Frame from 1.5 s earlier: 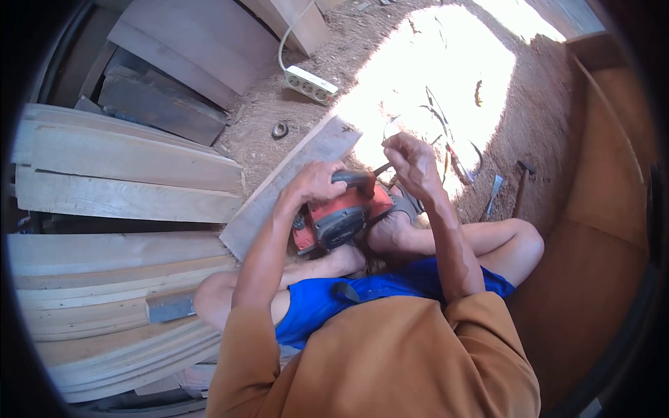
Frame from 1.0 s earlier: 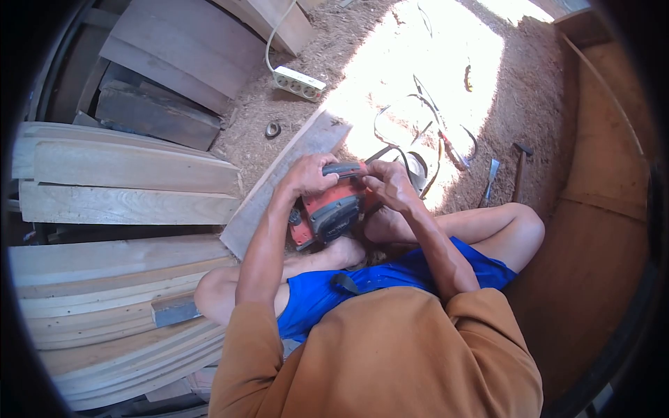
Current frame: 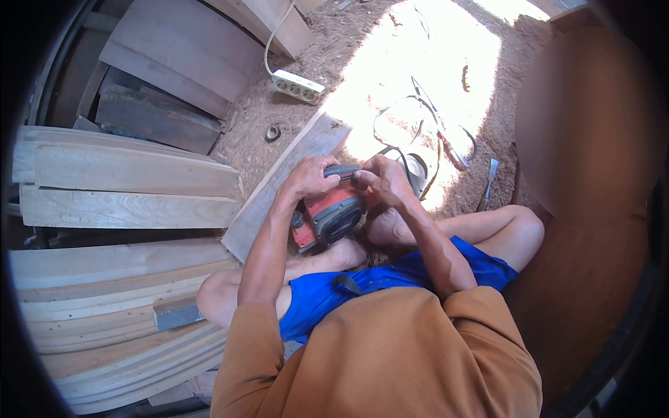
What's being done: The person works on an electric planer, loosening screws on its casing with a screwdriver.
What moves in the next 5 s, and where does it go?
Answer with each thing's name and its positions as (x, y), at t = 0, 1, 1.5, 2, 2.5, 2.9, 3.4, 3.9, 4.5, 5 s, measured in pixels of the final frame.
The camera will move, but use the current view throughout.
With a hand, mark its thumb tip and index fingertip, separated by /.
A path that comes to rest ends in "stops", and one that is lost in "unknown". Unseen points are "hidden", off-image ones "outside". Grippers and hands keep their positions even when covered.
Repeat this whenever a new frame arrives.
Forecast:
red and grey electric planer: (333, 208) (346, 207) (344, 210) (343, 211) (342, 211) (344, 213) stops
red screwdriver with clear handle: (447, 147) (453, 149) (391, 200) (386, 194) (388, 195) stops
left hand: (334, 179)/(337, 168) (360, 177)/(349, 165) (356, 179)/(354, 167) unknown
right hand: (362, 171)/(369, 171) (455, 157)/(456, 150) (410, 222)/(405, 203) (403, 214)/(395, 195) (404, 213)/(394, 197) (404, 205)/(411, 200) (401, 217)/(406, 206) (405, 218)/(403, 203) (399, 217)/(400, 202) (403, 224)/(397, 205)

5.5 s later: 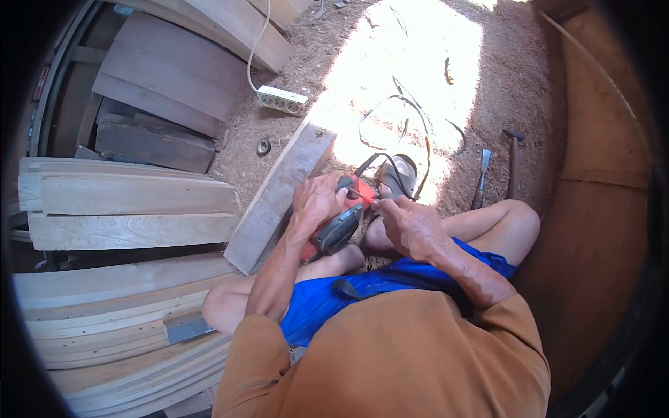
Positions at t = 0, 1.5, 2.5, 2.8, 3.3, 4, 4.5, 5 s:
red screwdriver with clear handle: (371, 202) (372, 206) (374, 212) (376, 210) (376, 215) (380, 215) (377, 218) (375, 217)
left hand: (344, 192)/(339, 181) (342, 194)/(333, 183) (344, 197)/(335, 186) (342, 202)/(335, 195) (337, 205)/(338, 190) (348, 203)/(336, 192) stops
right hand: (389, 219)/(382, 205) (387, 225)/(382, 209) (390, 219)/(385, 216) (394, 226)/(389, 210) (390, 226)/(385, 219) (396, 224)/(401, 211) (390, 220)/(386, 225) (390, 238)/(385, 223)

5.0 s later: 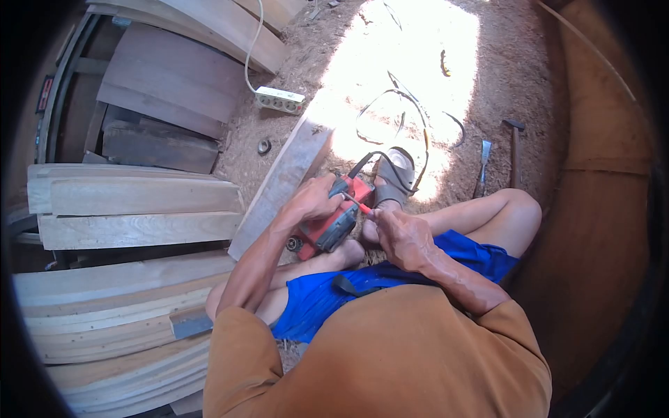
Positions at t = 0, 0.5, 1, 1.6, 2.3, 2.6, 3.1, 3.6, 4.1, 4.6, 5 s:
right hand: (383, 231)/(378, 216) (383, 217)/(384, 207) (383, 218)/(375, 219) (383, 217)/(379, 216) (380, 230)/(371, 212) (380, 220)/(376, 209) (383, 230)/(383, 214) (380, 222)/(377, 215) (377, 204)/(396, 207) (384, 228)/(373, 213) (382, 209)/(376, 199)

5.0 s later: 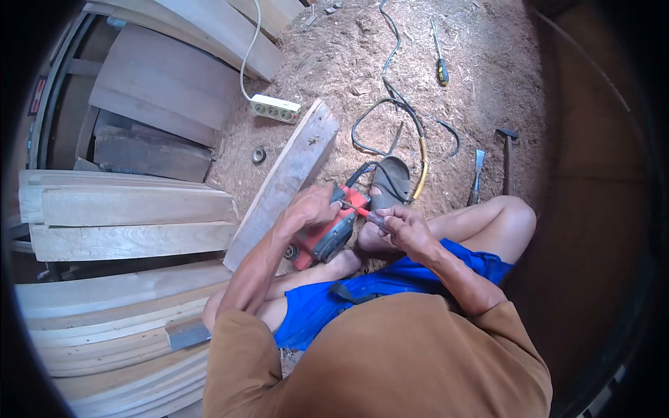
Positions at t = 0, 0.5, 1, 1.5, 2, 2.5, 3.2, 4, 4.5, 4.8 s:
right hand: (381, 220)/(374, 210) (378, 231)/(371, 214) (385, 229)/(375, 216) (380, 224)/(378, 213) (375, 221)/(374, 220) (381, 216)/(374, 223) (379, 226)/(373, 220) (376, 228)/(375, 219) (378, 239)/(376, 219) (378, 239)/(376, 223)

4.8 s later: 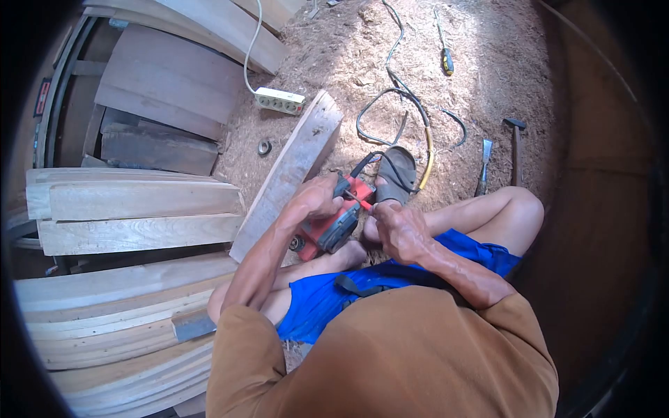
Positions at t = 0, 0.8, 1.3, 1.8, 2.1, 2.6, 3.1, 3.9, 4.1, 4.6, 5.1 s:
red screwdriver with clear handle: (368, 206) (369, 203) (370, 208) (367, 202) (371, 204) (364, 197) (370, 200) (393, 167) (395, 165) (399, 159) hidden
left hand: (338, 200)/(334, 182) (340, 194)/(334, 182) (339, 198)/(332, 186) (341, 195)/(332, 185) (336, 199)/(330, 186) (338, 197)/(334, 184) (337, 198)/(334, 183) (308, 183)/(308, 182) (303, 183)/(306, 183) (297, 185)/(301, 181) (309, 205)/(296, 186)
right hand: (382, 229)/(380, 212) (387, 224)/(384, 208) (378, 219)/(381, 209) (385, 221)/(376, 205) (381, 208)/(374, 203) (379, 219)/(378, 206) (378, 205)/(373, 203) (401, 177)/(401, 164) (401, 177)/(404, 162) (407, 177)/(406, 163) (337, 129)/(333, 126)

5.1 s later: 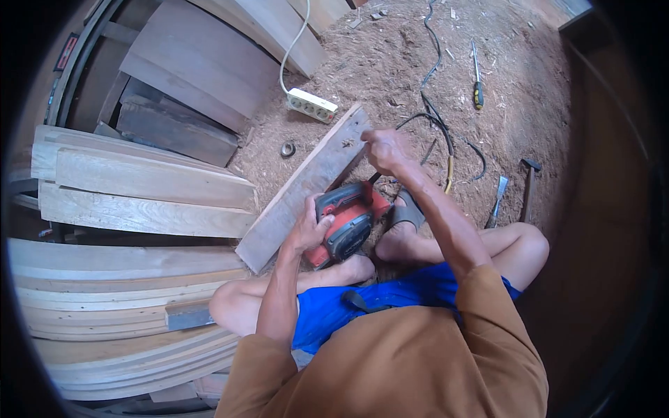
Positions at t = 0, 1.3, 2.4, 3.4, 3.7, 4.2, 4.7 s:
left hand: (330, 216)/(320, 195) (316, 212)/(325, 203) (322, 220)/(321, 199) (324, 219)/(324, 199) (324, 219)/(325, 198) stops
right hand: (370, 146)/(366, 142) (360, 215)/(359, 213) (327, 216)/(326, 212) (329, 215)/(333, 212) (329, 215)/(334, 213) (329, 211)/(337, 208) (437, 192)/(439, 178)

